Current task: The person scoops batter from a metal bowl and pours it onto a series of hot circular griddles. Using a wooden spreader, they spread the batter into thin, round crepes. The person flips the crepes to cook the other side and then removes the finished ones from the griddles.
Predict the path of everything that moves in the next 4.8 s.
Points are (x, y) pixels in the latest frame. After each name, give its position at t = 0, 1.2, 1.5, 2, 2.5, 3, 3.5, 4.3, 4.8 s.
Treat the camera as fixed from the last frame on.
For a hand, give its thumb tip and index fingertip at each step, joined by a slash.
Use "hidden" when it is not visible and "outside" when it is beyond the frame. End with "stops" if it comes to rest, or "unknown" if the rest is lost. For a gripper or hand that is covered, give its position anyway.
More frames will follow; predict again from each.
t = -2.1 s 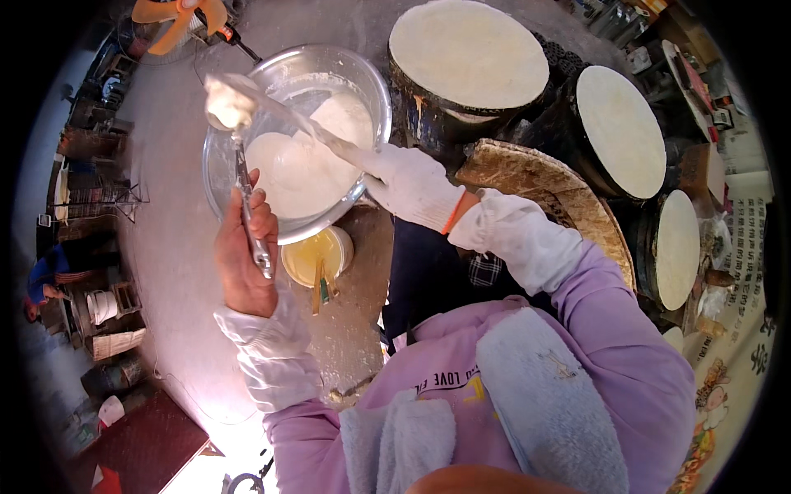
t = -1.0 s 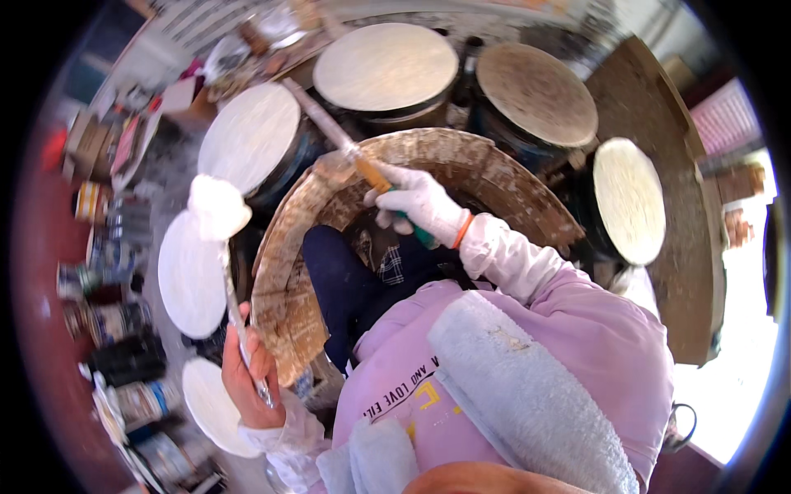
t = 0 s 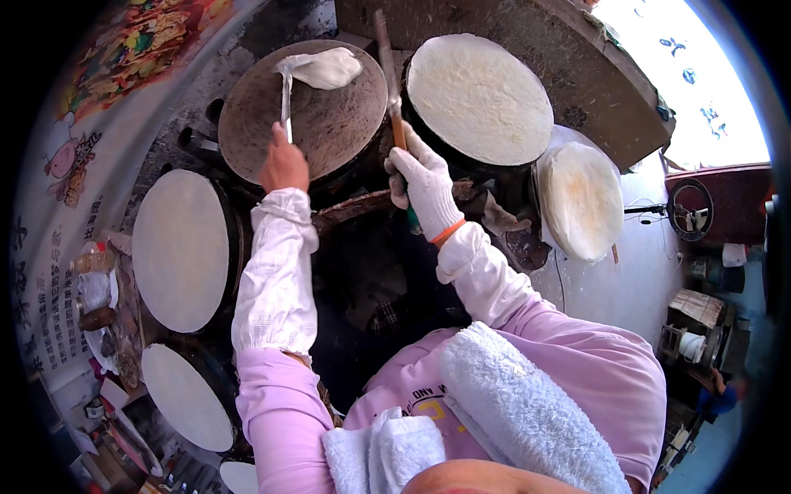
metal ladle: (287, 101) (278, 309) (287, 309) (293, 308) (291, 308) (288, 315) (287, 321) (288, 317) (284, 326)
long flat spreader with wooden handle: (394, 105) (365, 102) (360, 89) (287, 103) (301, 103) (294, 99) (280, 104) (303, 159) (279, 194)
left hand: (292, 142)/(278, 123) (311, 347)/(315, 348) (316, 346)/(317, 339) (315, 345)/(316, 338) (315, 345)/(316, 339) (316, 353)/(315, 346) (316, 356)/(315, 350) (315, 352)/(315, 345) (311, 358)/(312, 349)
right hand: (389, 158)/(394, 128) (373, 140)/(377, 119) (360, 120)/(364, 104) (310, 124)/(306, 110) (333, 117)/(324, 103) (334, 110)/(321, 99) (308, 104)/(295, 96) (331, 198)/(324, 170) (286, 221)/(284, 202)

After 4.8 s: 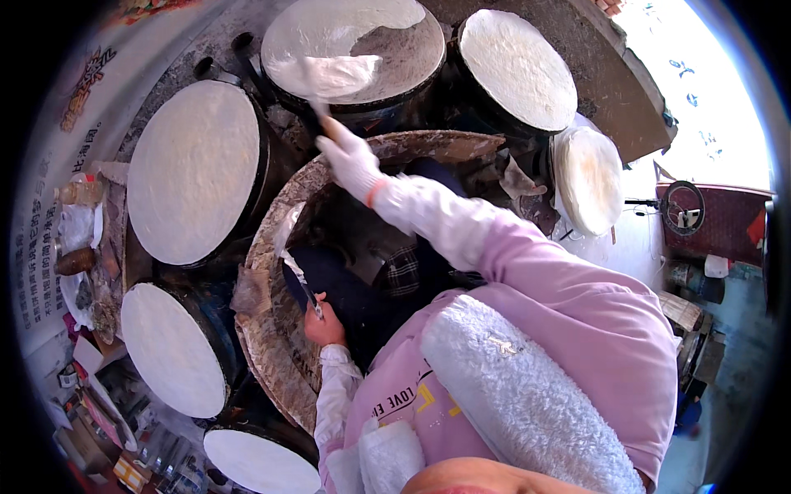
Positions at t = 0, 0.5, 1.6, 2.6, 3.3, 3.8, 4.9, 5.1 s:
metal ladle: (294, 266) (288, 263) (310, 228) (309, 218) (305, 216) (311, 103) (317, 108) (324, 123)
long flat spreader with wooden handle: (323, 114) (366, 108) (436, 86) (435, 19) (437, 66) (412, 64) (416, 77) (393, 136)
left hand: (321, 303)/(321, 294) (319, 298)/(320, 292) (333, 273)/(332, 271) (331, 271)/(330, 268) (333, 266)/(334, 265) (305, 128)/(322, 132) (305, 119)/(325, 115) (306, 142)/(327, 133)
right hand: (326, 141)/(325, 124) (367, 135)/(361, 127) (465, 115)/(450, 98) (436, 42)/(434, 40) (439, 87)/(437, 73) (428, 80)/(417, 65) (421, 116)/(415, 98) (429, 162)/(423, 141)

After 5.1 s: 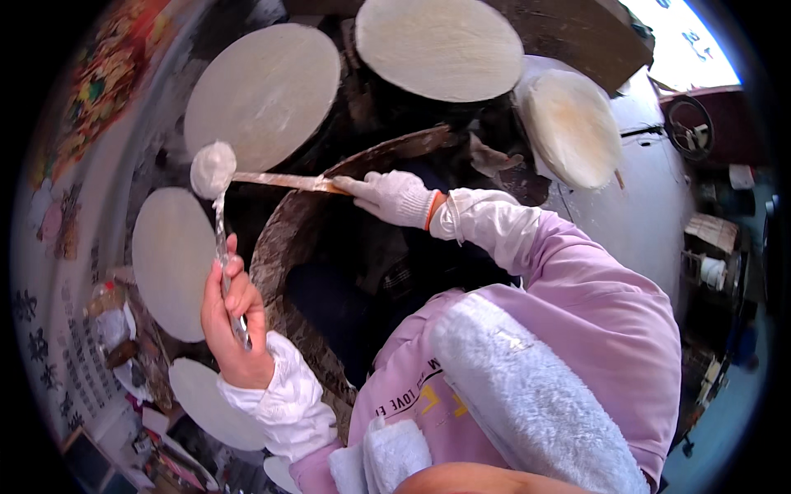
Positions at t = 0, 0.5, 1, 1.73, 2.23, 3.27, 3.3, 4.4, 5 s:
metal ladle: (221, 237) (237, 223) (237, 208) (339, 158) (410, 127) outside outside (303, 248) (300, 249)
long flat spreader with wooden handle: (315, 184) (339, 25) (333, 19) (635, 179) (615, 186) (497, 77) (496, 77) (493, 49) (458, 34)
thin round crepe: (439, 46) (439, 46) (446, 42) (576, 123) stops
left hand: (213, 263)/(229, 241) (228, 253)/(246, 231) (230, 238)/(249, 216) (319, 189)/(340, 173) (387, 150)/(412, 139) (423, 16)/outside (410, 16)/outside (327, 290)/(330, 285) (326, 290)/(330, 285)
right hand: (360, 193)/(347, 175) (359, 57)/(377, 47) (367, 40)/(379, 41) (611, 172)/(605, 176) (595, 190)/(594, 195) (489, 107)/(493, 93) (487, 104)/(491, 91) (486, 74)/(489, 65) (467, 62)/(468, 55)

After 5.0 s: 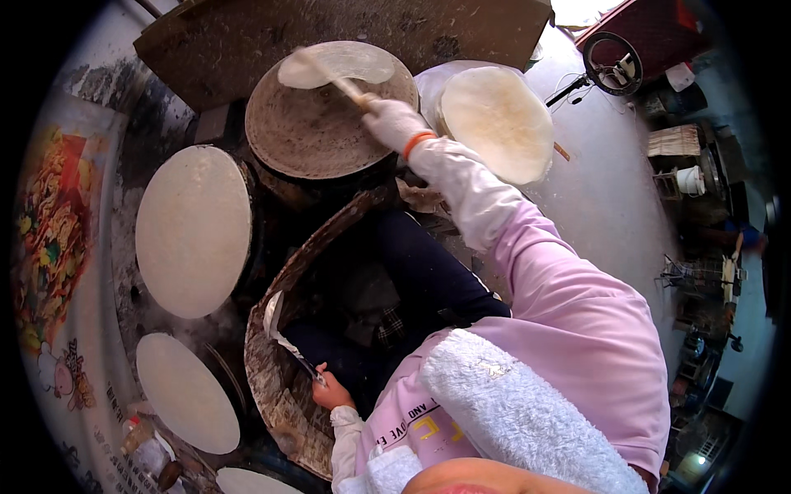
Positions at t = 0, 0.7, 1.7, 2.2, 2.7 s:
long flat spreader with wooden handle: (349, 88) (351, 75) (342, 141) (351, 152) (309, 181)
right hand: (368, 114)/(367, 104) (372, 104)/(365, 92) (395, 149)/(378, 134) (388, 183)/(374, 169) (315, 217)/(313, 198)

